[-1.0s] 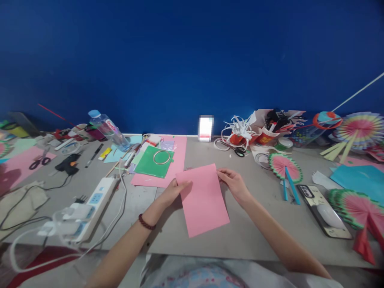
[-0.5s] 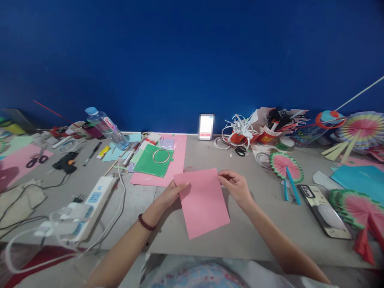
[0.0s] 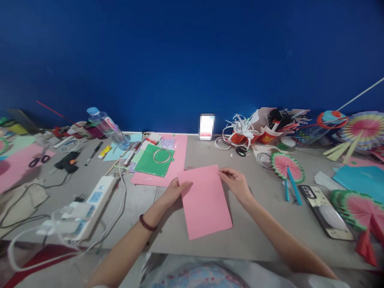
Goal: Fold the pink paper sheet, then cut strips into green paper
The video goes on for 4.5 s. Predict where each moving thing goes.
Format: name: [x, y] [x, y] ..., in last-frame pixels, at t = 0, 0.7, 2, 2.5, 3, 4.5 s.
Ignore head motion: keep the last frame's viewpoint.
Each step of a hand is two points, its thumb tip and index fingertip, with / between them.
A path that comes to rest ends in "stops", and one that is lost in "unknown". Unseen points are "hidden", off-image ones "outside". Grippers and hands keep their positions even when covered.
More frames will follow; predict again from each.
pink paper sheet: [204, 201] [216, 181] [217, 182] [217, 182] [217, 182] [230, 180]
left hand: [191, 182]/[194, 178] [201, 184]/[204, 174] [196, 216]/[202, 201] [198, 189]/[204, 183] [199, 184]/[202, 174] [203, 189]/[209, 183]
right hand: [218, 173]/[217, 172] [229, 162]/[228, 157] [205, 171]/[198, 163] [205, 171]/[198, 164] [202, 173]/[196, 166] [209, 171]/[202, 167]

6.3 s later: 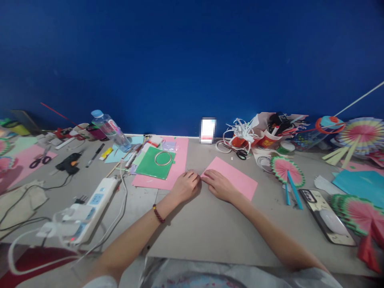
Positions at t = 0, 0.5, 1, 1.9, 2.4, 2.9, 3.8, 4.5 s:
right hand: [210, 184]/[201, 180] [211, 183]/[202, 180] [211, 183]/[202, 181] [210, 184]/[201, 179] [210, 184]/[201, 179] [210, 184]/[201, 180] [212, 189]/[205, 183] [218, 192]/[213, 191]

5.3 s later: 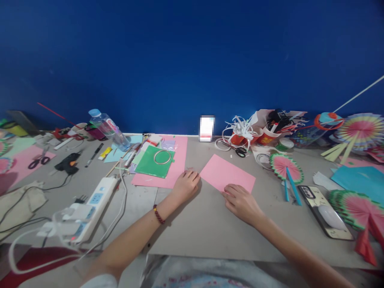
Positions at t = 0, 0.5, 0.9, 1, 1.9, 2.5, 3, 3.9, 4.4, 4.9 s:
right hand: [227, 197]/[222, 195] [234, 202]/[229, 199] [241, 207]/[234, 204] [245, 209]/[236, 206] [252, 213]/[244, 210] [206, 182]/[200, 179] [206, 183]/[200, 178] [206, 184]/[199, 178] stops

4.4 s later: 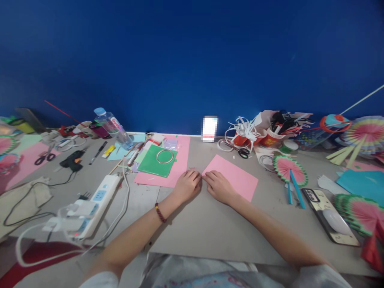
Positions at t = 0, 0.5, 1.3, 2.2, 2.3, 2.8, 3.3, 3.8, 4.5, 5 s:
right hand: [208, 184]/[201, 179] [210, 185]/[203, 180] [214, 188]/[207, 183] [224, 195]/[216, 189] [226, 196]/[218, 190] [232, 200]/[223, 194] [236, 203]/[227, 196] [244, 209]/[234, 201] [258, 219]/[245, 211] [262, 223]/[251, 215]

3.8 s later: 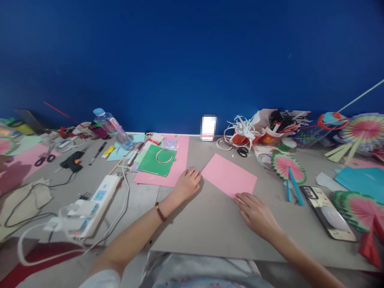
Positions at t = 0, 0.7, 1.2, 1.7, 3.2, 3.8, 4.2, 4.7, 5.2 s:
right hand: [243, 206]/[233, 199] [256, 217]/[244, 209] [261, 220]/[250, 213] [229, 198]/[220, 194] [209, 182]/[202, 178] [207, 181]/[201, 178] [209, 182]/[202, 179] [210, 184]/[203, 180] [216, 189]/[211, 184]

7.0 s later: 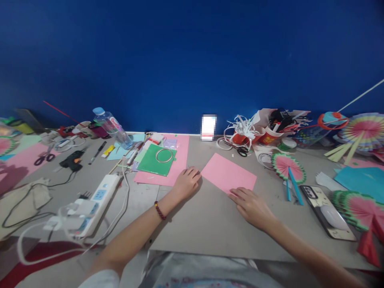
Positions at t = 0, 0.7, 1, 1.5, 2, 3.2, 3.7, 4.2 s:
pink paper sheet: [230, 178] [230, 178] [230, 178] [230, 178] [229, 178] [225, 187] [220, 190] [216, 181]
left hand: [195, 181]/[201, 176] [195, 181]/[202, 177] [195, 181]/[202, 176] [195, 181]/[202, 176] [195, 181]/[202, 176] [196, 179]/[200, 177] [205, 184]/[204, 166] [197, 176]/[196, 165]
right hand: [239, 201]/[229, 196] [247, 207]/[236, 201] [253, 211]/[242, 205] [258, 216]/[245, 208] [264, 217]/[255, 211] [233, 172]/[232, 169] [234, 177]/[233, 175] [239, 169]/[238, 162]

